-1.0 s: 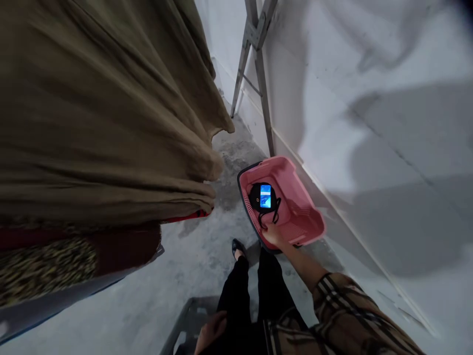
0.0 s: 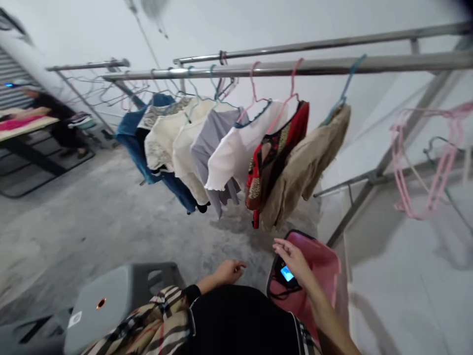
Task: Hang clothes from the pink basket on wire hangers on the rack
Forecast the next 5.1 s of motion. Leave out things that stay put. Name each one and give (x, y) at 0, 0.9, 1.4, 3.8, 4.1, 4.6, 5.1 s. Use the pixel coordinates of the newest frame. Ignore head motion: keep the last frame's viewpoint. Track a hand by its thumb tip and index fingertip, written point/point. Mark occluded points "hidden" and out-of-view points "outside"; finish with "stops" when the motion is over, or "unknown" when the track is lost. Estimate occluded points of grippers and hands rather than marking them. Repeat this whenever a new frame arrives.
blue ruffled top on hanger: (137, 143) (137, 143) (137, 143) (140, 147) (144, 141) (148, 140) (137, 142)
cream lace-sleeved top on blue hanger: (164, 143) (164, 143) (182, 145) (184, 147) (202, 150) (168, 140) (168, 140)
left hand: (240, 271)/(247, 267) (157, 168)/(133, 156) (174, 184)/(179, 173) (134, 129)/(139, 126) (135, 126)/(137, 131) (146, 124)/(148, 129) (137, 119)/(140, 130)
right hand: (276, 246)/(273, 241) (196, 200)/(201, 194) (190, 186)/(200, 182) (166, 179)/(175, 184) (187, 170)/(197, 168) (153, 160)/(157, 149) (125, 137)/(135, 119)

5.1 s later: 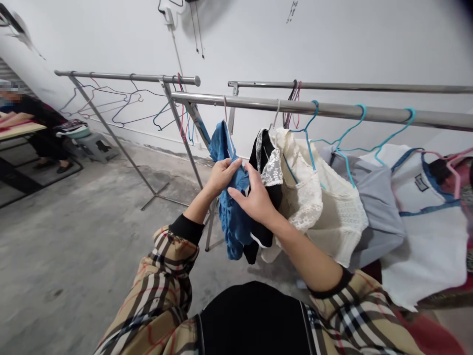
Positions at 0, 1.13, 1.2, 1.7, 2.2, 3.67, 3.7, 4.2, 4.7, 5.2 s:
blue ruffled top on hanger: (233, 192) (237, 202) (238, 202) (241, 202) (233, 203) (217, 185) stops
black top with white lace collar on hanger: (266, 187) (266, 187) (266, 187) (266, 187) (266, 187) (270, 208) (270, 207) (266, 207) (265, 200) (272, 197)
left hand: (242, 160)/(234, 173) (228, 140)/(224, 126) (227, 139)/(225, 126) (217, 132)/(217, 133) (236, 150)/(237, 145) (271, 175)/(271, 163) (270, 171)/(271, 161) (273, 160)/(274, 168) (273, 170)/(275, 178) (260, 165)/(258, 161)
right hand: (230, 189)/(242, 161) (243, 184)/(238, 172) (243, 185)/(238, 172) (249, 184)/(244, 175) (242, 202)/(242, 183) (284, 210)/(278, 202) (284, 211)/(278, 203) (280, 217)/(279, 210) (272, 163)/(279, 148) (286, 166)/(280, 161)

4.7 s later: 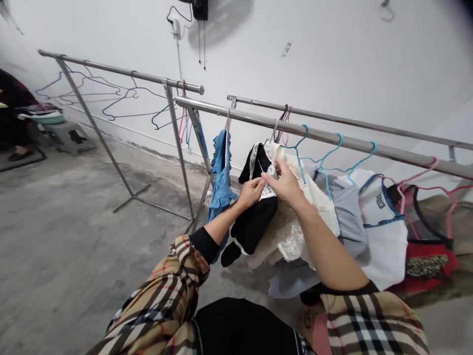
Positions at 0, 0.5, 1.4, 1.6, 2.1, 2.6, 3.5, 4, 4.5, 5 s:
black top with white lace collar on hanger: (255, 207) (261, 205) (264, 207) (264, 208) (260, 207) (253, 201) (245, 195) stops
cream lace-sleeved top on blue hanger: (287, 227) (287, 227) (287, 227) (287, 227) (287, 227) (287, 227) (329, 215) (336, 222) (319, 213) (296, 202)
left hand: (266, 180)/(266, 188) (252, 175)/(250, 171) (254, 168)/(253, 163) (251, 185)/(254, 176) (239, 190)/(240, 181) (262, 189)/(263, 182) (302, 218)/(299, 200) (314, 224)/(315, 221) (304, 202)/(299, 196) (289, 202)/(277, 206)
right hand: (265, 173)/(272, 161) (277, 177)/(272, 172) (281, 177)/(279, 162) (280, 175)/(279, 161) (284, 190)/(284, 175) (270, 203)/(271, 191) (295, 232)/(299, 215) (318, 240)/(315, 220) (324, 223)/(316, 209) (315, 194)/(311, 190)

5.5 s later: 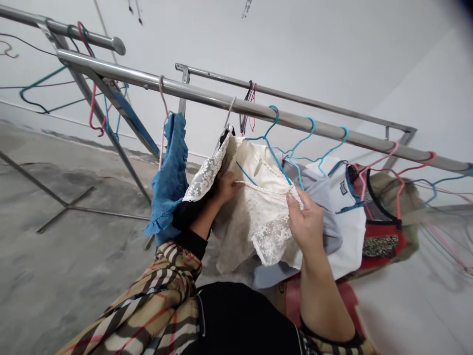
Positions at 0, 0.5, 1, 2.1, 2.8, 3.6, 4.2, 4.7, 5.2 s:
off-white top on turquoise hanger: (292, 177) (292, 177) (280, 203) (283, 220) (282, 206) (289, 200) (284, 196) (290, 198) (294, 201)
grey-lavender top on turquoise hanger: (324, 207) (324, 207) (324, 207) (324, 207) (302, 212) (310, 201) (307, 203) (308, 204) (312, 200)
white top with blue trim on pink hanger: (344, 222) (344, 222) (344, 222) (344, 222) (344, 222) (344, 222) (344, 222) (351, 226) (312, 211)
left hand: (247, 183)/(236, 188) (247, 188)/(249, 189) (292, 235)/(299, 216) (290, 199)/(280, 201) (284, 196)/(277, 199) (303, 251)/(302, 223) (292, 245)/(291, 219) (287, 243)/(291, 222) (308, 262)/(300, 227)
right hand: (290, 195)/(286, 186) (278, 205)/(282, 188) (250, 230)/(242, 229) (299, 259)/(293, 249) (307, 273)/(305, 264) (269, 268)/(263, 262) (298, 267)/(303, 250) (375, 272)/(400, 263) (285, 270)/(279, 260)

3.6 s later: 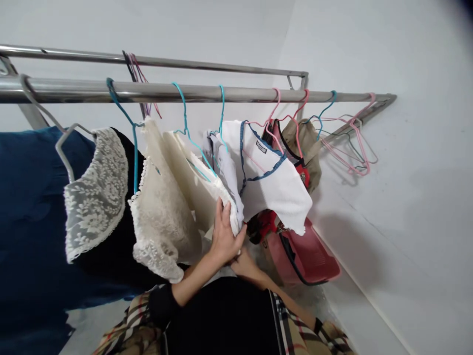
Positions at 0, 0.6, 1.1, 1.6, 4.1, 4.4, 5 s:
khaki garment on blue hanger: (307, 158) (307, 158) (307, 158) (307, 158) (278, 190) (271, 193) (277, 196)
white top with blue trim on pink hanger: (272, 177) (272, 177) (269, 182) (245, 181) (243, 183) (242, 182) (248, 183)
left hand: (243, 225)/(228, 202) (233, 224)/(219, 202) (228, 225)/(218, 207) (250, 231)/(230, 206) (242, 221)/(230, 197) (240, 221)/(228, 198) (244, 227)/(237, 206)
right hand: (225, 254)/(220, 251) (246, 239)/(248, 221) (292, 214)/(304, 198) (238, 247)/(230, 242) (234, 257)/(232, 244) (251, 248)/(253, 240) (263, 216)/(259, 212)

